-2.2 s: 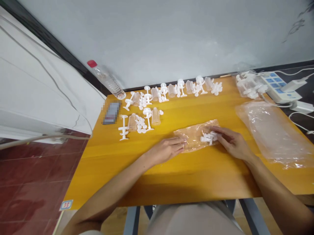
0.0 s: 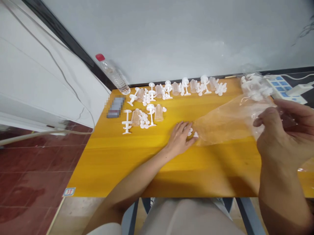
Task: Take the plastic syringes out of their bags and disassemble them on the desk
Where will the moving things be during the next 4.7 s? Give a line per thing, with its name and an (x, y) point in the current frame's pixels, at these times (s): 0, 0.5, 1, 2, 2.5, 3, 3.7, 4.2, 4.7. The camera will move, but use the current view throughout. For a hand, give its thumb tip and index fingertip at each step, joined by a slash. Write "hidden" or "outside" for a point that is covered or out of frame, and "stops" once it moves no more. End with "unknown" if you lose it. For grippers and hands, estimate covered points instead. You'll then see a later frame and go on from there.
clear plastic bag: (228, 122) (264, 133) stops
small white nozzle: hidden hidden hidden (175, 116) (171, 114) (167, 112) hidden hidden hidden
small white nozzle: hidden hidden hidden (174, 136) (166, 114) (165, 115) hidden hidden hidden
long white nozzle: hidden hidden hidden (176, 149) (176, 149) (176, 149) (169, 120) (167, 120) hidden
small white nozzle: hidden hidden hidden (191, 147) (191, 147) (192, 148) (183, 149) (170, 114) (169, 116)
left hand: (196, 138)/(194, 124) (191, 135)/(195, 129) (187, 138)/(186, 126) (174, 137)/(177, 137) (166, 115)/(167, 113) (174, 135)/(173, 131) (168, 119)/(169, 119) (179, 135)/(178, 131) (179, 132)/(183, 127)

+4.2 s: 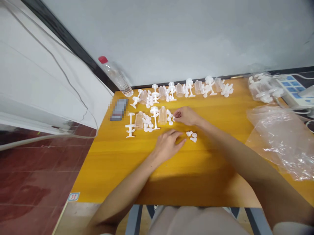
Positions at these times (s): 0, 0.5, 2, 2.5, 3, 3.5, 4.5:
clear plastic bag: hidden hidden (261, 86) (261, 86) (254, 81) (267, 60) (198, 155)
white syringe plunger with cap: hidden hidden hidden hidden hidden (258, 56) (197, 152)
clear syringe barrel: hidden hidden hidden hidden hidden (269, 71) (210, 156)
left hand: (184, 139)/(183, 135) (184, 136)/(188, 131) (174, 135)/(174, 131) (189, 148)/(190, 147) (189, 148)/(190, 146) (191, 145)/(191, 138) (175, 147)/(168, 143)
right hand: (175, 120)/(173, 118) (194, 133)/(195, 136) (181, 122)/(181, 114) (255, 82)/(276, 77) (250, 87)/(257, 88) (275, 66)/(278, 63) (205, 158)/(203, 139)

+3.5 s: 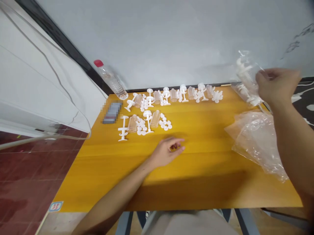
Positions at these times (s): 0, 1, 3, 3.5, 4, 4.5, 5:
clear plastic bag: (248, 73) (189, 157) (185, 156) (196, 159) (201, 161) stops
white syringe plunger with cap: (242, 69) (189, 155) hidden (122, 145) (173, 140) (168, 149) (165, 150)
clear syringe barrel: (252, 82) (201, 159) hidden (153, 138) (196, 139) (188, 150) (187, 148)
white syringe tip: hidden hidden hidden (170, 135) (186, 140) (211, 148) (207, 144)
left hand: (183, 148)/(184, 141) (167, 151)/(162, 146) unknown
right hand: (256, 78)/(258, 75) (197, 161)/(195, 143) (196, 166)/(199, 141) (205, 177)/(203, 145) (206, 128)/(210, 146) (205, 144)/(209, 153) (206, 136)/(205, 150)

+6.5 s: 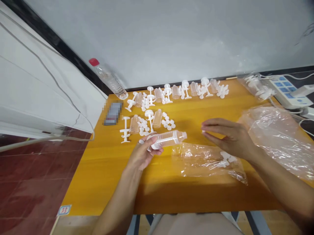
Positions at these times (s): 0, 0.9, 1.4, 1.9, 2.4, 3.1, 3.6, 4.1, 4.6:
clear plastic bag: (208, 161) (208, 161) (208, 161) (208, 161) (208, 161) (208, 161) (208, 161) (201, 166) (202, 160)
white syringe plunger with cap: (151, 142) (162, 120) (171, 109) (179, 112) (178, 116) (175, 117) (177, 121) stops
clear syringe barrel: (171, 138) (176, 105) (186, 108) (186, 110) (186, 112) stops
left hand: (159, 136)/(160, 137) (171, 119)/(163, 109) (174, 114)/(168, 112) (182, 114)/(177, 112) (179, 120)/(178, 116) (177, 118)/(176, 113) (171, 123)/(170, 119) (182, 168)/(182, 167) (181, 171)/(188, 157)
right hand: (205, 132)/(200, 132) (177, 106)/(175, 114) (182, 107)/(190, 113) unknown

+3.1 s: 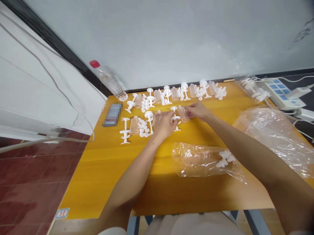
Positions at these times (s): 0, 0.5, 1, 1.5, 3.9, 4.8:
clear plastic bag: (207, 161) (207, 161) (201, 167) (202, 161) (281, 143) (281, 143)
left hand: (177, 119)/(176, 115) (171, 125)/(170, 120) (182, 168)/(182, 168) (181, 172)/(189, 158) (185, 168)/(191, 157) (166, 154)/(171, 154)
right hand: (182, 108)/(184, 112) (184, 106)/(188, 111) (218, 160)/(219, 146) (228, 155)/(228, 149) (225, 162)/(225, 154) (200, 122)/(199, 125)

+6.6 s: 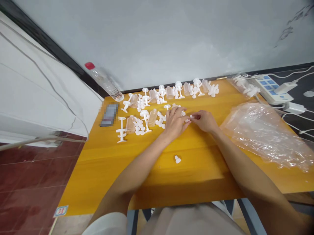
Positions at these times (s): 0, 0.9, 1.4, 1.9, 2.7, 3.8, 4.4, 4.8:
clear plastic bag: (244, 86) (244, 86) (244, 86) (239, 80) (187, 147) (179, 154) (198, 157) (193, 162)
clear syringe with white plunger: (245, 86) (245, 86) (245, 86) (240, 79) (192, 149) (181, 153) (142, 155) (169, 155)
small white nozzle: (178, 159) (183, 135) (184, 129) (185, 125) stops
left hand: (189, 122)/(189, 121) (184, 139)/(186, 133) (184, 126)/(184, 126) (188, 133)/(187, 130) (163, 140)/(161, 130) (154, 155)/(153, 154) (104, 159)/(103, 159) (167, 159)/(161, 142)
right hand: (191, 119)/(191, 119) (193, 138)/(191, 136) (238, 95)/(247, 94) (242, 74)/(251, 88) (204, 151)/(200, 142) (197, 157)/(197, 136) (209, 164)/(206, 142) (192, 137)/(206, 153)

